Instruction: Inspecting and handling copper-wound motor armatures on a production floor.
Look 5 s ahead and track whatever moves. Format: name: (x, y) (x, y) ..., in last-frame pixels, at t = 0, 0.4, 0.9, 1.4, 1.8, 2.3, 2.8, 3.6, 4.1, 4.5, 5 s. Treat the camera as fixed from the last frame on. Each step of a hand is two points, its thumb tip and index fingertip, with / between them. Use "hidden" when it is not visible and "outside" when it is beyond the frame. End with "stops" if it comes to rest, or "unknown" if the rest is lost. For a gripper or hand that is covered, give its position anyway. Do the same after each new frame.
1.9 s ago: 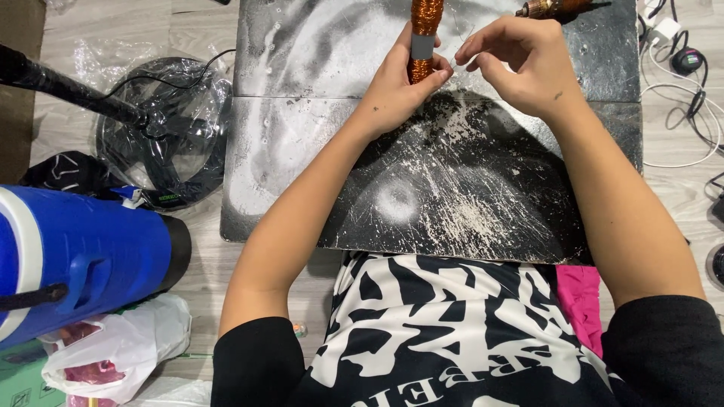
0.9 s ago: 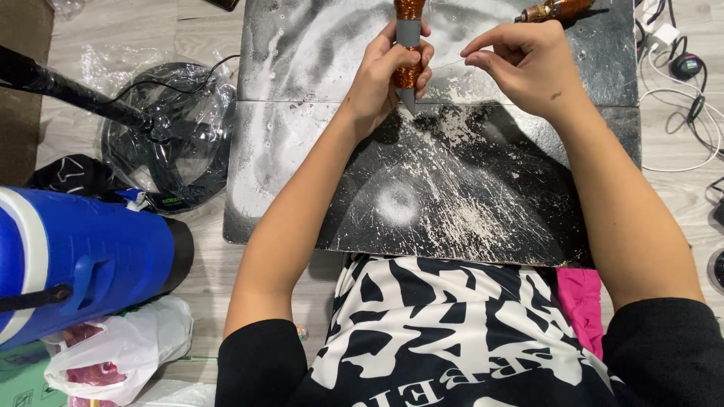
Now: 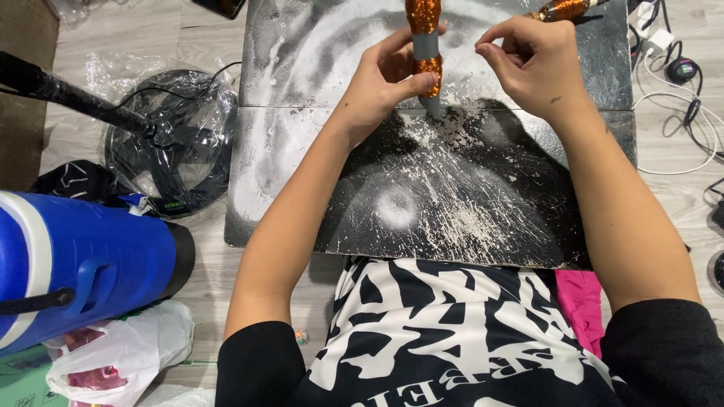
grey tube wound with copper wire: (425, 47) (431, 55) (403, 33) (422, 50) (420, 51) (411, 41) (417, 48) (415, 58) (427, 57) (421, 38) (414, 39)
left hand: (441, 85)/(443, 30) (446, 99)/(449, 36) (432, 61)/(410, 17) (442, 88)/(435, 39) (444, 80)/(432, 32) (433, 73)/(422, 29) (442, 80)/(428, 31) (434, 94)/(428, 54) (445, 91)/(436, 40) (449, 61)/(428, 17) (433, 62)/(432, 15)
right hand: (480, 49)/(482, 48) (456, 65)/(452, 67) (425, 97)/(416, 106) (476, 58)/(463, 58) (433, 86)/(423, 81) (445, 74)/(444, 73) (444, 68)/(435, 65) (456, 69)/(452, 66) (450, 62)/(446, 50) (431, 88)/(427, 96) (454, 74)/(449, 72)

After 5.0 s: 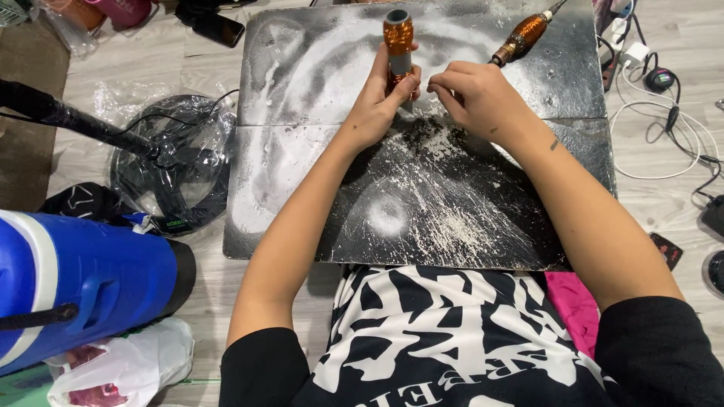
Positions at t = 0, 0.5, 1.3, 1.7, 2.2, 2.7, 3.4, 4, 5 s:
grey tube wound with copper wire: (399, 59) (396, 63) (415, 78) (411, 75) stops
left hand: (417, 79)/(414, 38) (419, 88)/(413, 46) (427, 93)/(428, 52) (417, 88)/(422, 50) (423, 89)/(422, 58) (425, 93)/(425, 64) (423, 91)/(423, 55) (426, 96)/(429, 62) (424, 98)/(427, 66)

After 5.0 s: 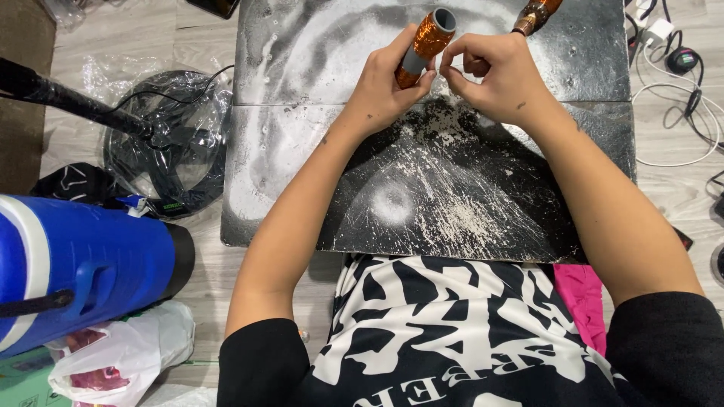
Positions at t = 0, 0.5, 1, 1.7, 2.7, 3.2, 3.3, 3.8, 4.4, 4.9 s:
grey tube wound with copper wire: (417, 59) (413, 57) (414, 56) (412, 56) (419, 63) (408, 49) (406, 48) (409, 55) stops
left hand: (433, 78)/(438, 43) (429, 81)/(435, 42) (430, 76)/(434, 40) (429, 76)/(434, 39) (432, 81)/(440, 42) (429, 75)/(434, 26) (425, 75)/(429, 21) (432, 73)/(434, 42) (422, 78)/(434, 28) (426, 76)/(436, 41)

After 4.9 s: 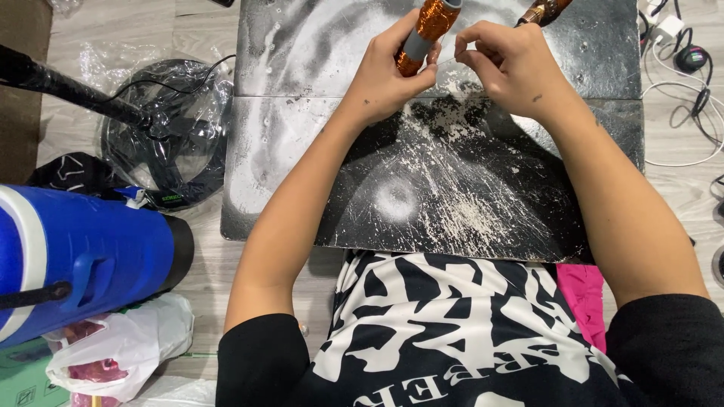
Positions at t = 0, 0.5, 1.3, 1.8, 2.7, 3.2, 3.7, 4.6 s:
grey tube wound with copper wire: (419, 44) (418, 43) (416, 42) (410, 24) (431, 46) (435, 44) (430, 22) (430, 29)
left hand: (435, 69)/(447, 31) (433, 69)/(446, 24) (434, 71)/(446, 25) (416, 42)/(435, 16) (433, 69)/(440, 44) (434, 63)/(448, 29) (437, 49)/(431, 6) (433, 40)/(448, 7)
right hand: (470, 56)/(461, 54) (472, 54)/(465, 53) (471, 55)/(462, 51) (471, 40)/(468, 36) (458, 52)/(450, 58) (460, 42)/(451, 50) (443, 71)/(428, 79) (470, 44)/(460, 43)

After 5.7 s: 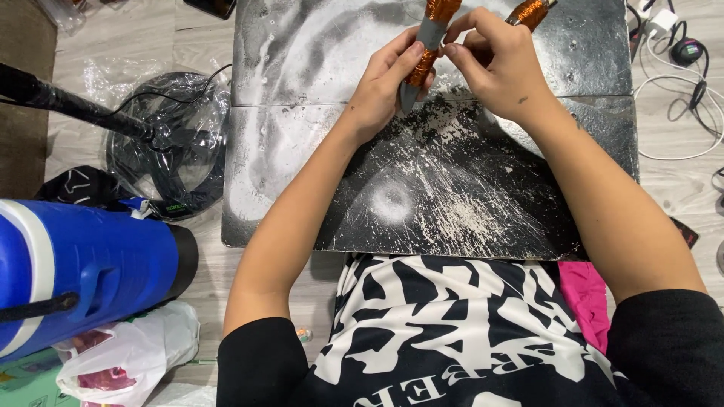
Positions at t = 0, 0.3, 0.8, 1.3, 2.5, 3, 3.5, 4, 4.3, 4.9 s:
grey tube wound with copper wire: (430, 35) (431, 34) (438, 29) (438, 29) (434, 40) (435, 45) (436, 41) (423, 43) (413, 42) (396, 33)
copper-wound motor armature: (529, 12) (529, 12) (529, 12) (529, 12) (529, 12) (529, 12) (529, 12) (529, 12) (505, 39) (505, 34)
left hand: (420, 50)/(440, 25) (438, 77)/(436, 24) (430, 60)/(432, 26) (423, 51)/(431, 29) (428, 60)/(430, 49) (433, 76)/(423, 57) (438, 70)/(441, 31) (434, 60)/(433, 57) (425, 57)/(422, 59) (407, 46)/(402, 51)
right hand: (449, 50)/(450, 41) (450, 52)/(448, 48) (451, 49)/(445, 33) (451, 48)/(450, 44) (445, 60)/(439, 35) (438, 63)/(434, 37) (446, 55)/(441, 26) (481, 37)/(469, 26) (546, 44)/(531, 9) (547, 37)/(545, 32)

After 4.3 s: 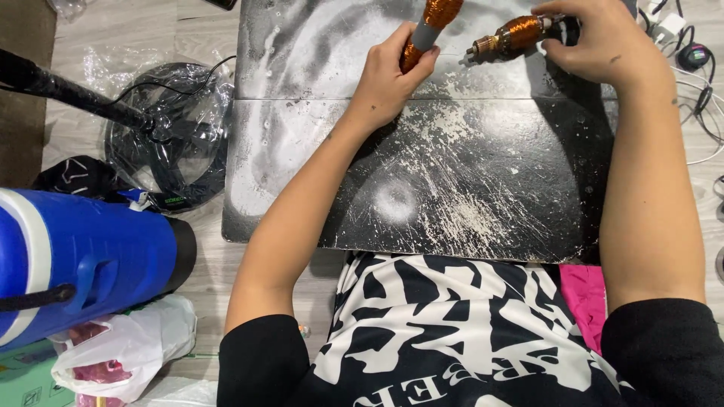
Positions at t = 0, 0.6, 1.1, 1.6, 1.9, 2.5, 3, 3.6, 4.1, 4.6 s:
grey tube wound with copper wire: (424, 35) (406, 26) (386, 18) (357, 8) (317, 7) (232, 5) (331, 41) (391, 18) (398, 19) (399, 20)
copper-wound motor armature: (520, 34) (519, 30) (516, 16) (534, 29) (550, 14) (543, 29) (527, 30) (536, 23) stops
left hand: (436, 51)/(433, 53) (417, 39)/(412, 45) (397, 37)/(387, 49) (369, 18)/(360, 29) (333, 1)/(328, 11) (258, 3)/(255, 17) (342, 68)/(340, 72) (402, 34)/(413, 48) (395, 23)/(418, 3) (390, 32)/(429, 16)
right hand: (558, 42)/(544, 6) (559, 35)/(557, 29) (550, 31)/(546, 38) (572, 15)/(562, 37) (590, 14)/(586, 40) (584, 19)/(586, 36) (567, 23)/(557, 10) (440, 67)/(447, 64) (456, 58)/(460, 51) (449, 66)/(455, 66)

